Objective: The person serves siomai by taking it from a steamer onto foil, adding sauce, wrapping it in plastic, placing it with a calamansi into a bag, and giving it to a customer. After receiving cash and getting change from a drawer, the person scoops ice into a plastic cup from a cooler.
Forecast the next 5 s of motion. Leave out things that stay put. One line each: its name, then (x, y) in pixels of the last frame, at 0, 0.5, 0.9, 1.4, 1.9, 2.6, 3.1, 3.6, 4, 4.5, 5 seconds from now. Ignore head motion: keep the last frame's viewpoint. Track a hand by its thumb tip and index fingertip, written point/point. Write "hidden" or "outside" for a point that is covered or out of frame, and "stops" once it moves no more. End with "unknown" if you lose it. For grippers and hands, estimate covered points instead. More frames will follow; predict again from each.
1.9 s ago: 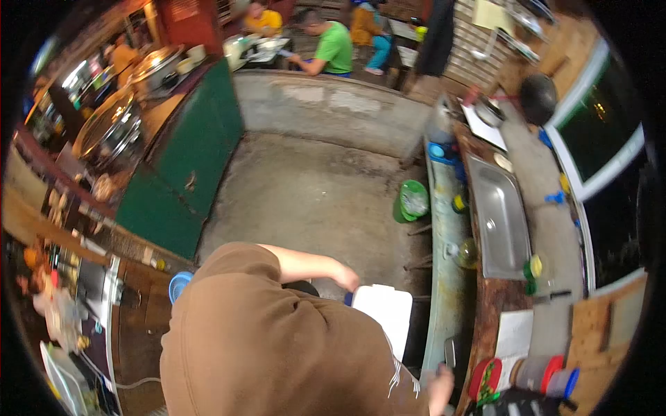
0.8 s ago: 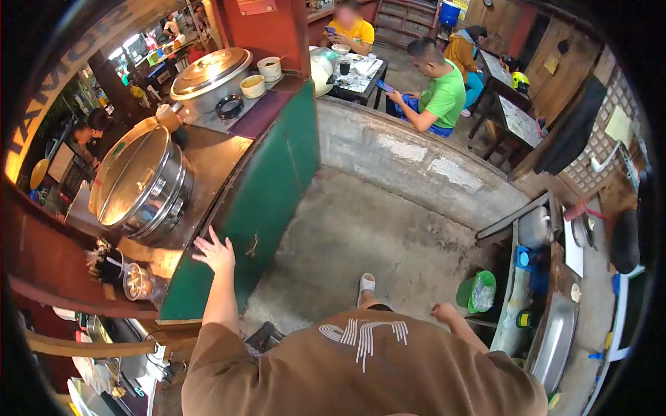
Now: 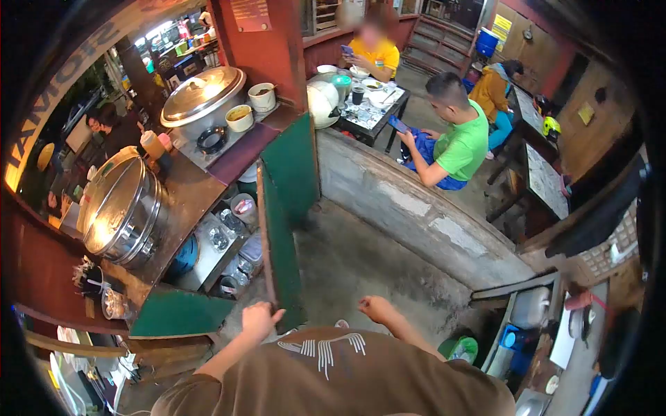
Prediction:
green cabinet door: (279, 244) (309, 235) (322, 231) (329, 226) (326, 227) (318, 221) (293, 243) (242, 244) (182, 274) stops
oblong foil tray: hidden hidden hidden hidden hidden (235, 232) (228, 282) (204, 354) (164, 346) (143, 320) (144, 332)
hinged metal steamer lid: (112, 206) (112, 206) (112, 206) (112, 206) (112, 206) (112, 206) (112, 206) (112, 206) (113, 214) (95, 190) (99, 200)
left hand: (282, 313)/(270, 313) (253, 342)/(251, 345) (242, 324)/(244, 330) (244, 239)/(244, 241) (245, 237)/(244, 239) (242, 242)/(241, 243) (228, 302)/(223, 304) (208, 376)/(199, 362) (165, 348)/(168, 338) (135, 330)/(133, 316) (135, 347)/(132, 329)
right hand: (358, 308)/(361, 302) (345, 274)/(355, 267) (362, 252)/(370, 244) (372, 247)/(380, 242) (370, 248)/(380, 245) (371, 253)/(379, 246) (319, 295)/(311, 286) (213, 300)/(202, 288) (116, 221)/(115, 216) (78, 169)/(78, 170) (81, 196)/(83, 187)

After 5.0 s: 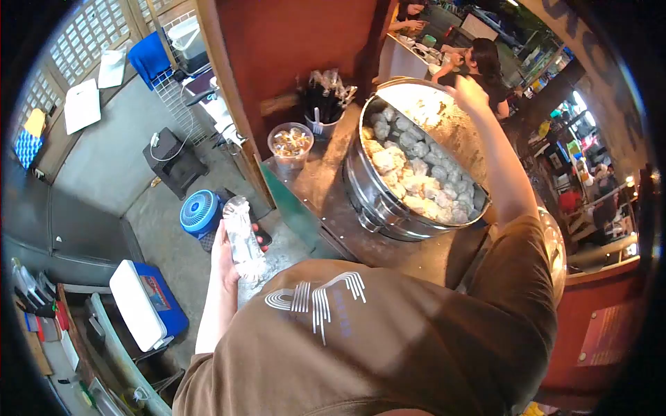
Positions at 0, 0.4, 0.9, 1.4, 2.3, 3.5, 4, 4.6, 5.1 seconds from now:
oblong foil tray: (245, 239) (245, 212) (277, 196) (324, 188) (343, 189) (351, 196) (342, 193) (338, 187) (347, 191)
white plastic fork: (317, 123) (353, 129) (402, 140) (423, 150) (413, 147) (393, 174) (402, 141) (413, 138) (385, 182)
siomai dumpling: hidden hidden (386, 156) (395, 147) (359, 153) (359, 154) (350, 154) (343, 148) (350, 148)
siomai dumpling: hidden hidden hidden hidden hidden (359, 175) (347, 172) (341, 166) (350, 165)
siomai dumpling: hidden hidden hidden hidden hidden hidden hidden (383, 135) (348, 189)
left hand: (221, 221)/(246, 217) (230, 191)/(253, 191) (266, 171)/(290, 174) (317, 153)/(344, 165) (335, 145)/(365, 155) (336, 148)/(363, 154) (324, 152)/(353, 164) (317, 144)/(348, 155) (322, 148)/(349, 148)
right hand: (442, 88)/(455, 91) (313, 117)/(312, 115) (430, 151)/(421, 139) (435, 157)/(430, 152) (431, 152)/(431, 148) (406, 173)/(407, 174) (422, 148)/(425, 147) (427, 144)/(425, 143) (403, 184)/(403, 181)

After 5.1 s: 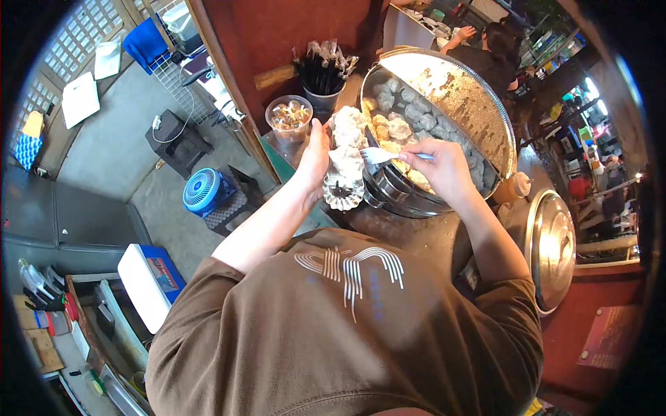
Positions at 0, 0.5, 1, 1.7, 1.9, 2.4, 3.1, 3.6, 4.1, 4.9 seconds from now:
oblong foil tray: (346, 164) (341, 160) (338, 156) (336, 141) (324, 139) (269, 151) (237, 154) (258, 154) (469, 287) (510, 338)
hinged metal steamer lid: (458, 99) (458, 99) (458, 99) (458, 99) (458, 99) (458, 99) (454, 95) (441, 155) (465, 171) (465, 171)
white plastic fork: (387, 155) (421, 122) (428, 122) (373, 152) (359, 138) (320, 82) (320, 95) (320, 95) hidden hidden
siomai dumpling: (349, 119) (341, 120) (338, 116) (327, 104) (315, 104) (261, 119) (237, 121) (274, 121) (498, 263) (529, 324)
siomai dumpling: (349, 137) (342, 139) (339, 134) (333, 122) (321, 121) (265, 134) (237, 140) (264, 137) (481, 276) (519, 331)
siomai dumpling: (347, 162) (340, 162) (337, 157) (337, 142) (324, 141) (270, 155) (237, 161) (255, 159) (464, 291) (509, 338)
siomai dumpling: hidden (399, 128) (403, 122) (337, 162) (331, 164) (279, 177) (240, 185) (244, 178) (439, 299) (497, 348)
long-handled sauce spoon: hidden hidden hidden hidden hidden hidden hidden (531, 369) (529, 354) (536, 354)
left hand: (317, 119)/(348, 119) (307, 121)/(342, 121) (302, 119)/(341, 120) (300, 111)/(334, 105) (289, 112)/(321, 106) (234, 131)/(265, 122) (211, 130)/(242, 126) (247, 123)/(283, 129) (480, 266)/(490, 271) (526, 315)/(525, 324)
right hand: (405, 157)/(406, 154) (437, 129)/(440, 130) (442, 126)/(445, 126) (395, 160)/(398, 157) (391, 147)/(394, 143) (325, 76)/(329, 78) (503, 88)/(510, 99) (448, 216)/(458, 212) (526, 357)/(524, 356) (527, 358)/(525, 353)

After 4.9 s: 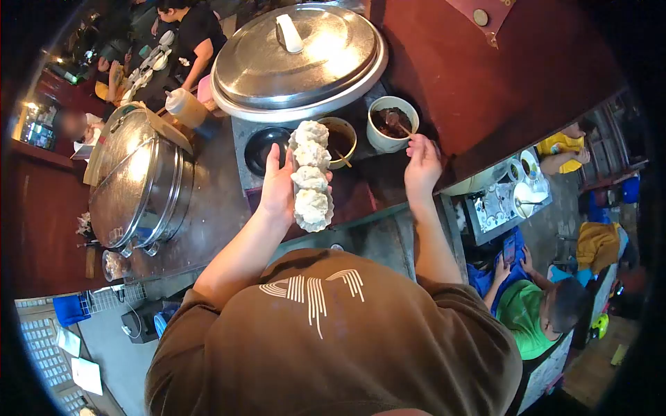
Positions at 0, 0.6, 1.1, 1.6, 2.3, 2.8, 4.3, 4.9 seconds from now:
oblong foil tray: (311, 177) (317, 181) (310, 188) (302, 191) (292, 190) (287, 185) (282, 195) (269, 218)
siomai dumpling: (311, 135) (318, 140) (310, 146) (301, 149) (287, 148) (280, 147) (285, 151) (288, 181)
siomai dumpling: (311, 156) (318, 160) (311, 165) (303, 169) (291, 167) (284, 163) (285, 172) (278, 201)
siomai dumpling: (310, 179) (317, 183) (310, 190) (303, 192) (292, 190) (287, 181) (281, 196) (266, 221)
siomai dumpling: (312, 205) (317, 207) (311, 216) (306, 218) (297, 216) (294, 209) (283, 224) (256, 244)
long-handled sauce spoon: (401, 126) (393, 128) (316, 155) (303, 178) (299, 210) (297, 223) (375, 145) (417, 135)
left hand: (274, 145)/(310, 140) (281, 148)/(315, 142) (272, 156)/(307, 149) (262, 161)/(295, 153) (249, 162)/(280, 150) (247, 161)/(275, 150) (244, 165)/(278, 157) (244, 178)/(282, 180)
right hand: (419, 139)/(412, 138) (431, 144)/(417, 144) (356, 170)/(349, 169) (343, 193)/(338, 193) (338, 231)/(332, 233) (325, 246)/(323, 244) (394, 150)/(385, 146) (348, 179)/(352, 134)

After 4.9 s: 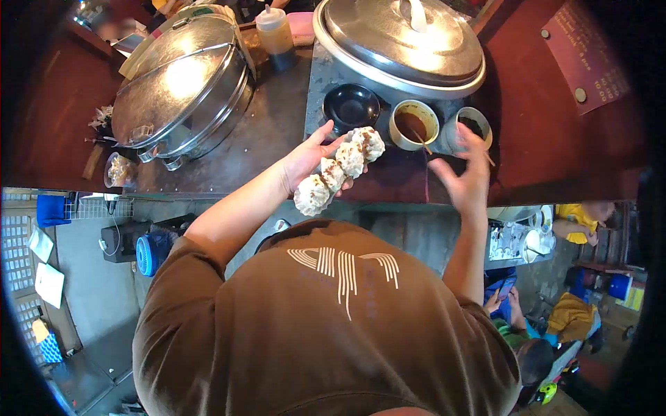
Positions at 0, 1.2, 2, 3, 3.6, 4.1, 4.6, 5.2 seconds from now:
siomai dumpling: (366, 144) (361, 163) stops
siomai dumpling: (313, 193) (310, 167) stops
round clear plastic container: hidden hidden hidden (197, 133) (238, 153) (237, 156) hidden hidden
small clear plastic bag: hidden hidden hidden hidden (233, 161) (206, 160) (163, 192) (167, 194)
left hand: (330, 122)/(366, 140) (291, 139)/(300, 154) (164, 179)/(175, 176) (120, 202)/(125, 195) (232, 172)/(226, 163) (191, 154)/(190, 147) (129, 178)/(132, 172) (137, 184)/(141, 181)
right hand: (436, 166)/(458, 129) (363, 172)/(356, 138) unknown

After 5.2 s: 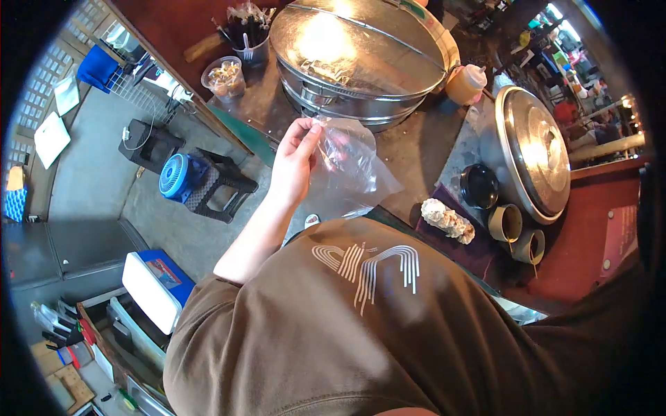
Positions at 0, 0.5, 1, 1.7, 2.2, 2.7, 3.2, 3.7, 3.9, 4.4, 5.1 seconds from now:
oblong foil tray: (447, 222) (447, 222) (447, 222) (447, 222) (447, 222) (447, 222) (447, 222) (447, 222) (447, 222) (447, 217) (425, 197)
siomai dumpling: (444, 218) (444, 218) (444, 218) (444, 218) (444, 218) (444, 218) (444, 218) (444, 218) (444, 218) (444, 217) (423, 197)
siomai dumpling: (433, 211) (433, 211) (433, 211) (433, 211) (433, 211) (433, 211) (433, 211) (433, 211) (433, 211) (432, 211) (413, 190)
small clear plastic bag: (351, 166) (372, 171) (399, 177) (408, 195) (392, 194) (390, 194) (390, 197) (385, 157) (362, 177) (365, 168) (377, 167)
left hand: (315, 126)/(320, 127) (349, 130)/(353, 131) (371, 130)/(371, 130) (395, 197)/(394, 197) (372, 183)/(367, 179) (366, 194)/(378, 183) (369, 190)/(378, 187) (362, 199)/(382, 182) (340, 203)/(358, 185) (392, 188)/(406, 166) (406, 194)/(419, 174)
right hand: (605, 136)/(611, 122) (598, 112)/(609, 90) (430, 189)/(425, 185) (416, 203)/(417, 193) (409, 200)/(413, 198) (401, 209)/(393, 189) (404, 215)/(403, 181) (408, 216)/(410, 190) (436, 229)/(449, 203) (453, 235)/(457, 201) (434, 213)/(437, 180)

